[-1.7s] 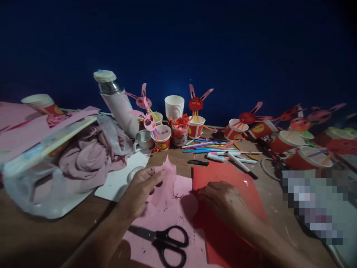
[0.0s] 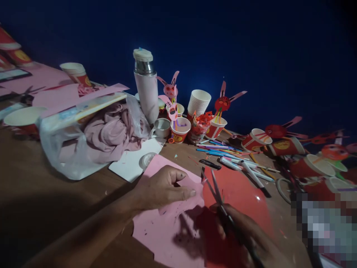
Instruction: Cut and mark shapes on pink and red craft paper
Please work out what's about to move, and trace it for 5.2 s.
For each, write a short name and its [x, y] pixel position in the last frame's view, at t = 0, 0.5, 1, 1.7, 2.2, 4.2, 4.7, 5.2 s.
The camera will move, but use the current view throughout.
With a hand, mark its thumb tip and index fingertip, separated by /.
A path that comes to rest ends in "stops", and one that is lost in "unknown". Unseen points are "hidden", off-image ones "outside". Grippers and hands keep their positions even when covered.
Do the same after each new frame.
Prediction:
black-handled scissors: [224, 212] [215, 216] [214, 220] [215, 220] [215, 221] [264, 206] [258, 210] [256, 210]
small piece of pink craft paper: [190, 191] [193, 187] [193, 190] [192, 191] [191, 191] hidden hidden [219, 199]
left hand: [197, 192]/[190, 200] [196, 190]/[201, 195] [198, 193]/[203, 197] [198, 194]/[205, 194] [197, 194]/[199, 196] unknown
right hand: [241, 253]/[220, 208] [223, 255]/[212, 214] [225, 262]/[213, 218] [223, 247]/[201, 224] [216, 254]/[203, 230] [251, 217]/[249, 202] [247, 229]/[244, 212] [242, 226]/[244, 217]

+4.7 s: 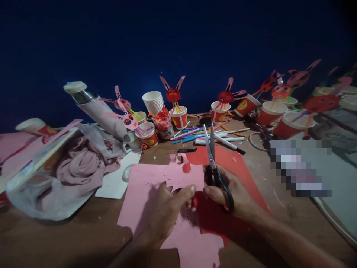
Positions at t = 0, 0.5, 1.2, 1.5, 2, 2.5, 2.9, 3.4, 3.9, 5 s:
black-handled scissors: [214, 169] [213, 170] [210, 171] [197, 189] [195, 192] [195, 189] [196, 190] [197, 190] [196, 190] [210, 169]
small piece of pink craft paper: hidden [186, 176] [164, 168] [154, 165] [162, 166] [164, 167] [163, 167] [164, 167] [163, 167] [190, 187]
right hand: [203, 188]/[204, 176] [201, 188]/[205, 180] [203, 185]/[202, 179] [193, 207]/[194, 198] [191, 210]/[191, 201] [191, 206]/[192, 201] [192, 205]/[192, 200] [192, 205]/[193, 201] [190, 209]/[195, 207] [200, 185]/[202, 177]

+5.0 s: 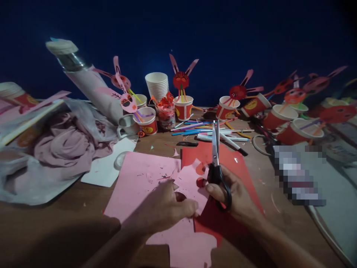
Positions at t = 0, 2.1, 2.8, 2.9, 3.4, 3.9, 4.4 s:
black-handled scissors: [216, 167] [208, 183] [195, 196] [194, 194] stops
small piece of pink craft paper: [191, 183] hidden [172, 154] [173, 158] stops
right hand: [205, 184]/[205, 175] [206, 204]/[200, 183] [197, 219]/[186, 205] [197, 218]/[188, 202] [194, 217]/[192, 207] [192, 215]/[187, 204] [190, 213]/[187, 206]

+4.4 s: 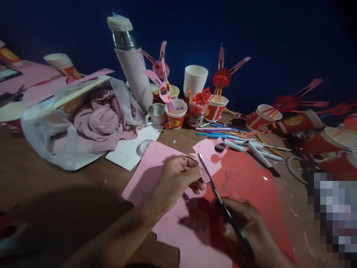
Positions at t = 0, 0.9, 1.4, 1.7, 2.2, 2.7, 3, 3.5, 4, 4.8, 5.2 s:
black-handled scissors: [221, 205] [224, 206] [223, 207] [225, 209] [227, 214] [229, 214] [229, 217] [229, 218] [251, 187] [254, 192] [250, 194]
small piece of pink craft paper: [206, 160] [207, 167] [206, 167] [202, 173] [196, 182] [194, 190] [195, 191] [194, 193] [209, 194] [235, 208] [238, 223]
left hand: [204, 171]/[202, 174] [205, 179]/[200, 177] [202, 169]/[200, 178] [202, 175]/[199, 181] [197, 180]/[193, 185] [195, 183]/[192, 187] [196, 185]/[193, 189] [196, 188]/[194, 191] [210, 189]/[205, 197] [230, 199]/[229, 196] [238, 210]/[231, 207]
right hand: [218, 226]/[210, 216] [223, 235]/[222, 231] [223, 238]/[219, 229] [223, 241]/[218, 229] [229, 253]/[222, 240] [227, 250]/[214, 224] [230, 254]/[211, 223] [231, 255]/[223, 239] [238, 219]/[232, 190] [240, 217]/[234, 197] [243, 225]/[232, 205]

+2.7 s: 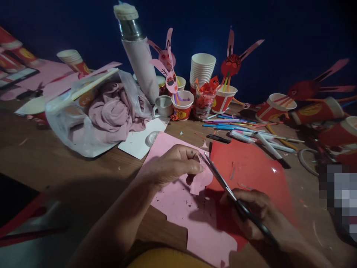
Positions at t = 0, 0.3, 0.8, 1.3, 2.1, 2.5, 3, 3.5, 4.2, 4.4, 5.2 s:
black-handled scissors: [235, 200] [235, 202] [235, 202] [258, 175] [262, 179] [257, 181] [257, 177] [260, 174] [229, 196] stops
small piece of pink craft paper: [201, 176] [202, 177] [201, 178] [215, 181] [241, 193] [244, 207] [227, 184] [230, 181] [204, 148] [207, 150] [209, 153]
left hand: [202, 169]/[200, 173] [203, 171]/[200, 175] [203, 174]/[201, 176] [217, 176]/[211, 183] [237, 185]/[236, 182] [245, 195]/[238, 192] [228, 180]/[224, 182] [231, 188]/[226, 190] [208, 156]/[207, 158] [211, 158]/[209, 160] [212, 162]/[212, 162]
right hand: [232, 230]/[220, 209] [235, 234]/[218, 207] [237, 233]/[229, 222] [245, 203]/[239, 178] [247, 201]/[241, 184] [249, 208]/[238, 191] [235, 193]/[235, 178] [237, 190]/[239, 177] [228, 221]/[219, 202] [226, 220]/[219, 202] [226, 216]/[223, 203]

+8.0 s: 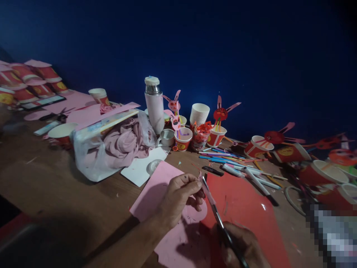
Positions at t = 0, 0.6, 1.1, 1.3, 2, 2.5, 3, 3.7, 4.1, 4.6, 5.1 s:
black-handled scissors: [223, 228] [223, 229] [224, 228] [224, 229] [238, 207] [239, 210] [238, 213] [222, 196] stops
small piece of pink craft paper: [206, 189] [207, 193] [207, 197] [206, 196] [205, 189] [204, 191] [201, 192] [197, 184] [204, 191] [202, 193] hidden
left hand: [202, 182]/[200, 189] [206, 191]/[204, 194] [206, 192]/[204, 196] [205, 193]/[203, 195] [205, 191]/[202, 194] [207, 191]/[200, 193] [203, 188]/[197, 188] [198, 182]/[192, 184] [204, 188]/[199, 191] [202, 184]/[203, 190] [189, 198]/[187, 187]
right hand: [220, 251]/[213, 247] [223, 253]/[214, 245] [222, 256]/[215, 246] [221, 252]/[218, 249] [239, 216]/[236, 197] [255, 222]/[245, 212] [250, 224]/[245, 215] [255, 223]/[244, 203] [207, 206]/[210, 195] [223, 203]/[215, 203] [227, 205]/[221, 206]

